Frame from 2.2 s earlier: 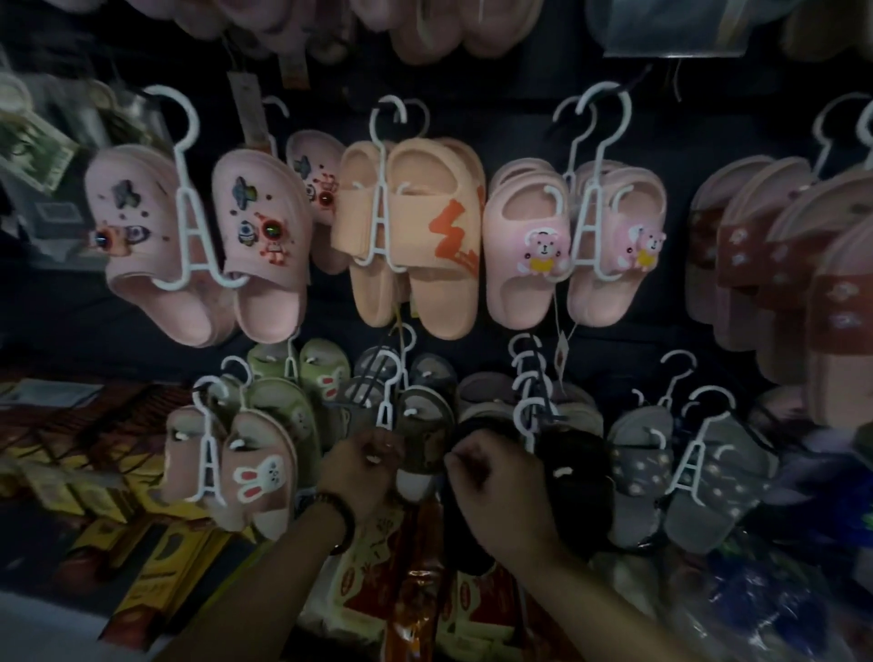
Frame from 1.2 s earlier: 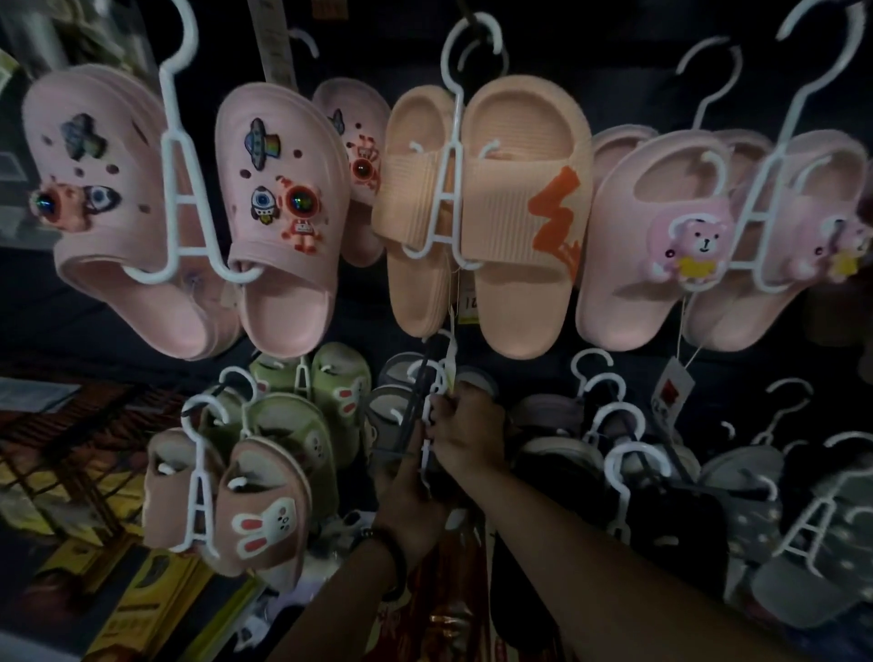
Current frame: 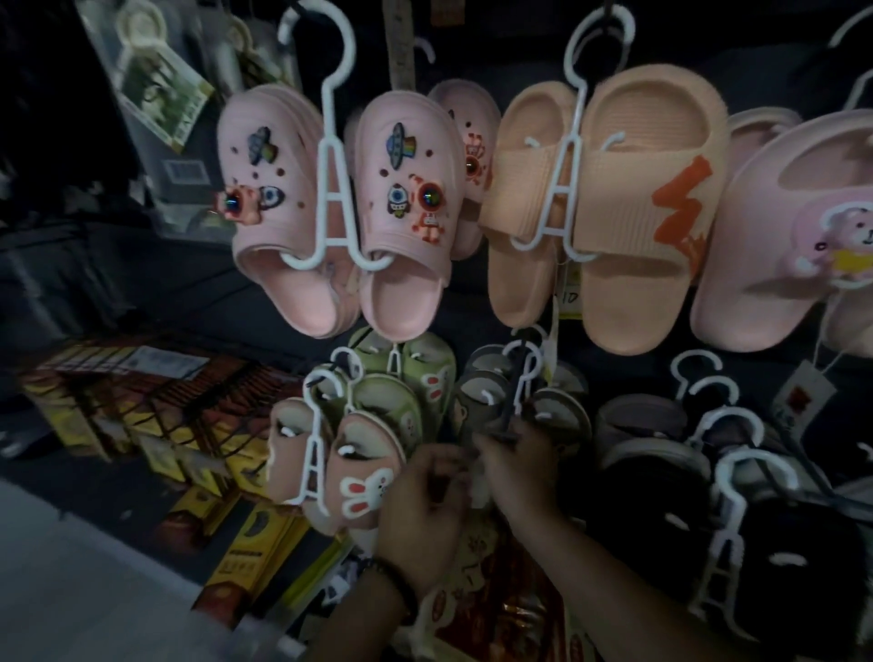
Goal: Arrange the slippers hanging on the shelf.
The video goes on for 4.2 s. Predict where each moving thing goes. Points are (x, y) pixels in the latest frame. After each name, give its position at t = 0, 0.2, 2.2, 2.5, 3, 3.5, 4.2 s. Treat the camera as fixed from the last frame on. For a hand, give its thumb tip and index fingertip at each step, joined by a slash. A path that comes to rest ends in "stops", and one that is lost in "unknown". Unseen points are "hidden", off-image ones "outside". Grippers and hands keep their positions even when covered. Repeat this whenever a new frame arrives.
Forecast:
green bunny slippers on hanger: (375, 407) (375, 407) (361, 374) (372, 373) stops
dusty pink bunny slippers on hanger: (330, 467) (330, 467) (330, 467) (330, 467) (326, 456) (345, 435) (338, 436)
left hand: (460, 472)/(468, 458) (334, 437)/(343, 451) (316, 346)/(335, 347) (272, 366)/(278, 360) (326, 465)/(318, 453) (344, 431)/(338, 407) (340, 435)/(333, 408)
right hand: (481, 436)/(480, 435) (421, 429)/(421, 438) (390, 352)/(395, 365) (375, 387)/(373, 384) (314, 426)/(324, 433) (345, 392)/(350, 408) (334, 404)/(333, 404)

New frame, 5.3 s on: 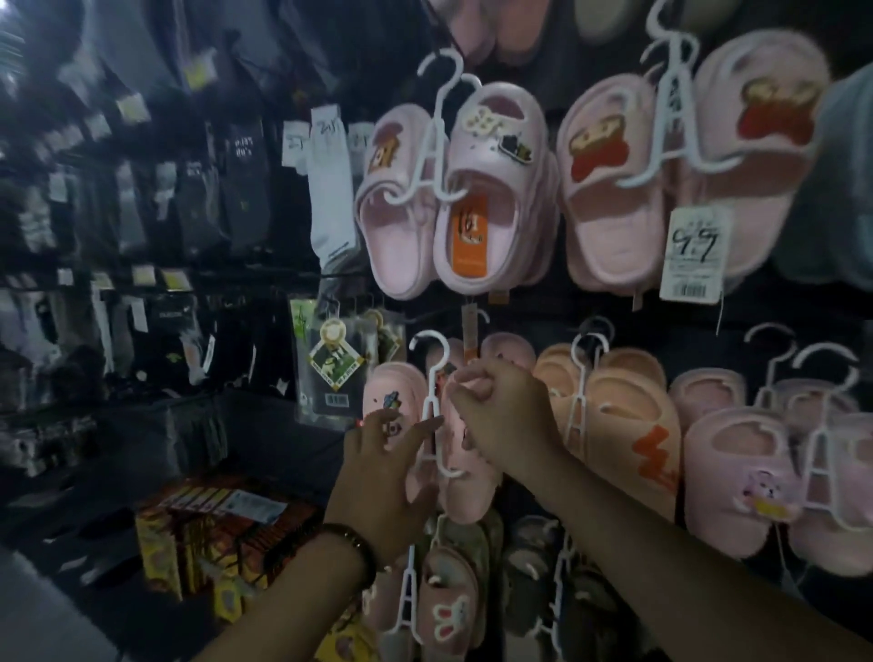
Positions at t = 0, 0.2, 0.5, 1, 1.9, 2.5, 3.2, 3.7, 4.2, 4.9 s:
pink clogs with space charms on hanger: (431, 440) (435, 437) (438, 430) (455, 414) (460, 411) stops
orange slides on hanger: (600, 430) (600, 430) (600, 430) (600, 430) (600, 430) (600, 430) (586, 423) (596, 417) (599, 417) (609, 410)
left hand: (436, 479)/(441, 417) (449, 493)/(457, 411) (450, 492)/(454, 416) (462, 477)/(471, 409) (459, 464)/(467, 403) (522, 468)/(509, 413) (599, 481)/(601, 405) (601, 473)/(602, 402) (623, 461)/(607, 394) (629, 474)/(612, 409)
right hand: (454, 384)/(457, 385) (448, 343)/(456, 349) (441, 349)/(444, 364) (463, 347)/(466, 354) (462, 350)/(469, 350) (512, 405)/(516, 406) (597, 387)/(596, 401) (596, 378)/(599, 391) (604, 368)/(612, 381) (629, 390)/(628, 398)

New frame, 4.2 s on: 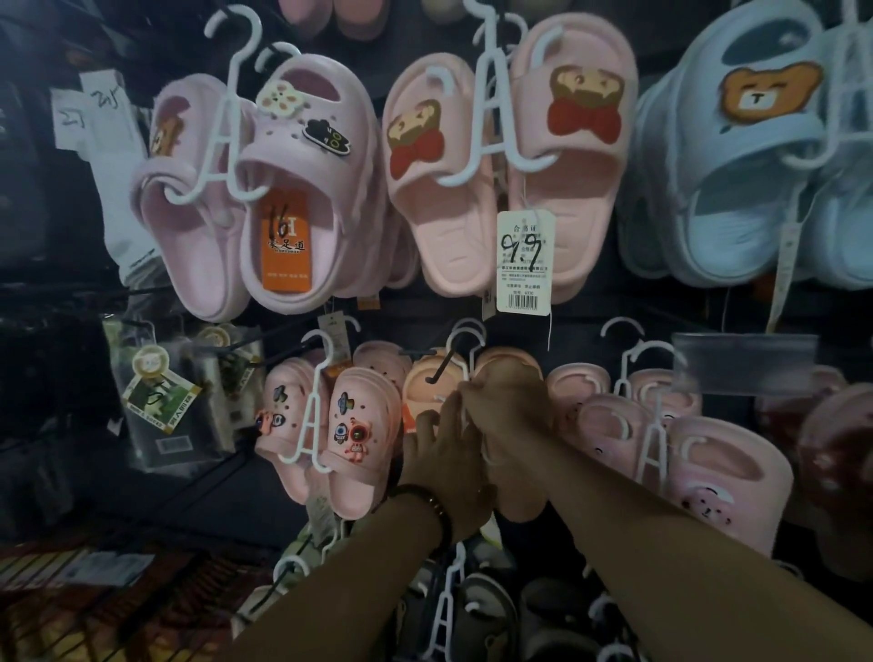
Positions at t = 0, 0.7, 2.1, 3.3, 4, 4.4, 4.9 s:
pink bear slides on hanger: (671, 475) (671, 475) (623, 456) (646, 444) stops
left hand: (491, 475)/(475, 404) (493, 492)/(477, 422) (635, 511)/(639, 424) (612, 479)/(618, 447) (459, 167)/(459, 78) (478, 153)/(490, 82) (402, 138)/(409, 80)
right hand: (472, 376)/(481, 389) (488, 404)/(488, 412) (660, 388)/(669, 406) (619, 394)/(605, 408) (482, 100)/(487, 12) (495, 104)/(489, 68) (438, 94)/(441, 48)

